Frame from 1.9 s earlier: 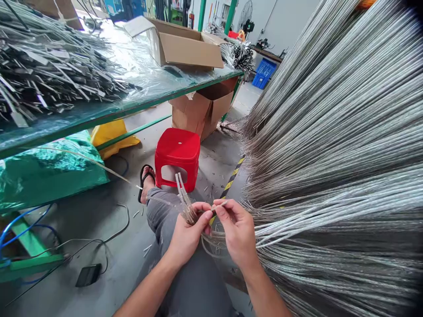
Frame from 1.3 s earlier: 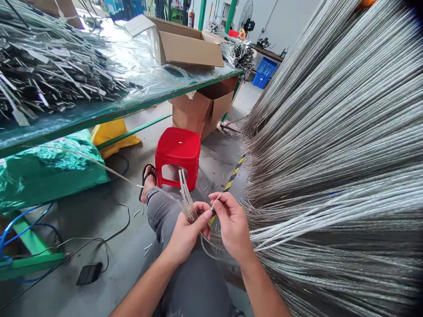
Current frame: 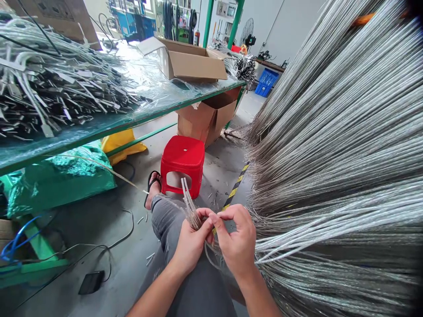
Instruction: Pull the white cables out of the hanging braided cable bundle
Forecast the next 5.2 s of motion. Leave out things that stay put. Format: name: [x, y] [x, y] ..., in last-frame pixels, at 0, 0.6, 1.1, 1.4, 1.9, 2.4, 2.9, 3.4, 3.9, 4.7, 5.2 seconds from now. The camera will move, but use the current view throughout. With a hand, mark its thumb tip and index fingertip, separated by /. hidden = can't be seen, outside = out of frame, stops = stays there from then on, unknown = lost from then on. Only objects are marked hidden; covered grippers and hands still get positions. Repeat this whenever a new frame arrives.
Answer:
single white braided cable: [212, 220] [219, 213] [216, 213] [215, 213] [213, 221] [217, 214] [222, 208] [212, 203] [212, 204] [218, 210] [218, 227]
right hand: [215, 213]/[220, 220] [217, 201]/[220, 214] [220, 205]/[216, 215] [219, 204]/[214, 217] [216, 220]/[214, 217] [220, 207]/[217, 214] [220, 208]/[217, 209] [224, 209]/[217, 204] [220, 211]/[216, 208] [216, 210]/[215, 209] [218, 227]/[214, 222]

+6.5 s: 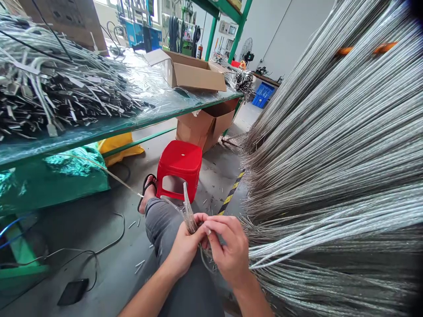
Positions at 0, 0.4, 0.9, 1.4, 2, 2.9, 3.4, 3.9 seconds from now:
single white braided cable: [206, 227] [212, 221] [213, 220] [215, 220] [213, 224] [212, 222] [212, 225] [214, 226]
right hand: [211, 228]/[204, 223] [218, 216]/[214, 218] [217, 212]/[215, 214] [213, 211]/[215, 217] [216, 213]/[216, 210] [213, 226]/[211, 217] [215, 225]/[211, 223] [219, 225]/[215, 223]

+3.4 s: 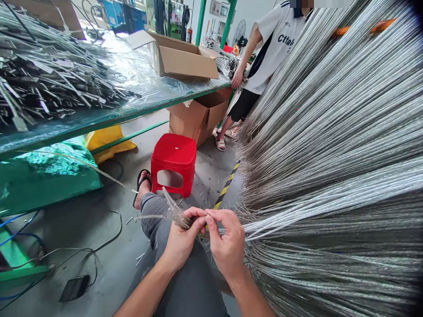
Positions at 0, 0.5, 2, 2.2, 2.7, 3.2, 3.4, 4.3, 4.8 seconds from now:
bunch of silver-white braided cables: [181, 219] [181, 222] [187, 222] [191, 223] [196, 223] [195, 217] [193, 216] [200, 211] [198, 216]
single white braided cable: [207, 217] [209, 218] [216, 213] [214, 216] [215, 214] [214, 202] [211, 202] [215, 198] [212, 205]
left hand: [208, 216]/[207, 215] [206, 218]/[206, 218] [211, 219]/[211, 219] [212, 221]/[214, 225] [214, 221]/[217, 229] [210, 211]/[205, 228] [207, 211]/[203, 227] [213, 208]/[209, 223] [211, 213]/[204, 231]
right hand: [210, 217]/[205, 215] [214, 217]/[210, 215] [220, 205]/[219, 202] [216, 202]/[213, 212] [218, 200]/[215, 209] [211, 202]/[208, 212] [209, 201]/[204, 210] [214, 196]/[211, 202] [225, 184]/[224, 191]

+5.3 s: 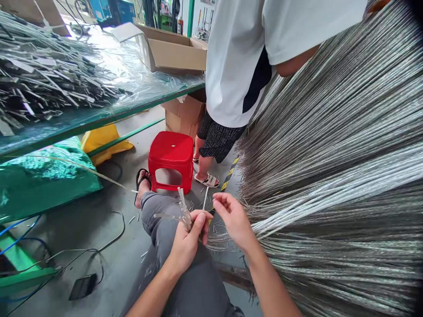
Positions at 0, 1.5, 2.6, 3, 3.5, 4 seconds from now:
bunch of silver-white braided cables: [187, 220] [204, 225] [194, 223] [196, 222] [187, 212] [187, 212]
single white braided cable: [205, 200] [318, 295] hidden hidden hidden hidden
left hand: [203, 214]/[212, 219] [195, 204]/[209, 208] [189, 201]/[205, 204] [196, 207]/[199, 204] [198, 207]/[205, 215] [197, 207]/[205, 215]
right hand: [214, 201]/[215, 197] [374, 265]/[339, 262] [199, 232]/[198, 225] [200, 230]/[198, 221] [219, 209]/[221, 192] [221, 211]/[226, 193]

